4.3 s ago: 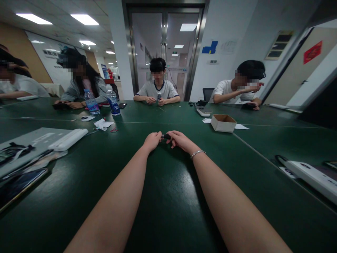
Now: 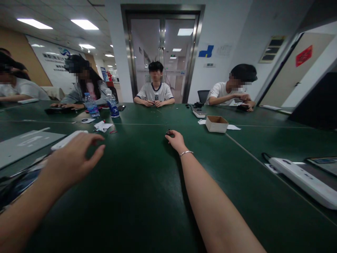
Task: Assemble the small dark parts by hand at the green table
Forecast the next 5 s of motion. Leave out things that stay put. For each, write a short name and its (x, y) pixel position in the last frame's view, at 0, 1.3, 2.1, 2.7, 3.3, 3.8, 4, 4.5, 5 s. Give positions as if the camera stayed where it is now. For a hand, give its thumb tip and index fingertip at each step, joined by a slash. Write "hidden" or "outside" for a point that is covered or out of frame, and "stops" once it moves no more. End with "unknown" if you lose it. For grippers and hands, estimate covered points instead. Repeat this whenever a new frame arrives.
small black part with silver metal end: (169, 133) (163, 134) stops
left hand: (113, 145)/(114, 140) (159, 131)/(160, 132) (158, 130)/(160, 133) (157, 132)/(160, 131) stops

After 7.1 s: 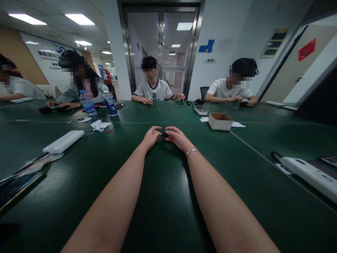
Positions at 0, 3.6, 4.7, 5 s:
right hand: (165, 132)/(166, 130) (43, 202)/(70, 196) (166, 135)/(165, 130) (167, 134)/(164, 130)

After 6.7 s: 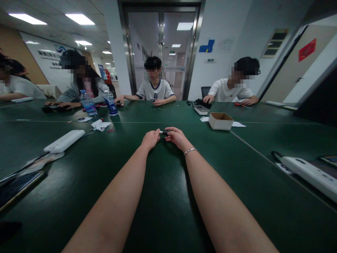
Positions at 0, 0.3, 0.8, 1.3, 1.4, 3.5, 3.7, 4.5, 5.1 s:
small black part with silver metal end: (164, 133) (164, 133) (164, 133) (162, 135) (163, 135) hidden hidden hidden (150, 131)
left hand: (159, 129)/(159, 139) (161, 130)/(160, 137) (160, 130)/(160, 137) (161, 128)/(160, 138) (162, 129)/(160, 138) (66, 198)/(73, 195) (112, 165)/(113, 165) (166, 135)/(165, 141) (144, 124)/(149, 128)
right hand: (168, 134)/(166, 129) (167, 133)/(165, 129) (167, 134)/(165, 129) (163, 140)/(160, 135) (161, 141)/(160, 137) unknown

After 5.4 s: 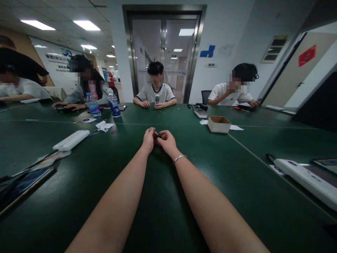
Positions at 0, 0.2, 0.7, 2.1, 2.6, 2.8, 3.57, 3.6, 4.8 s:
left hand: (152, 127)/(154, 129) (159, 133)/(158, 131) (161, 137)/(162, 134) (162, 133)/(160, 140) (161, 134)/(160, 138) (162, 135)/(161, 135) (159, 133)/(160, 134) stops
right hand: (157, 139)/(159, 134) (164, 136)/(165, 133) (166, 136)/(166, 131) (165, 137)/(164, 132) (164, 136)/(164, 132) (164, 135)/(164, 133) stops

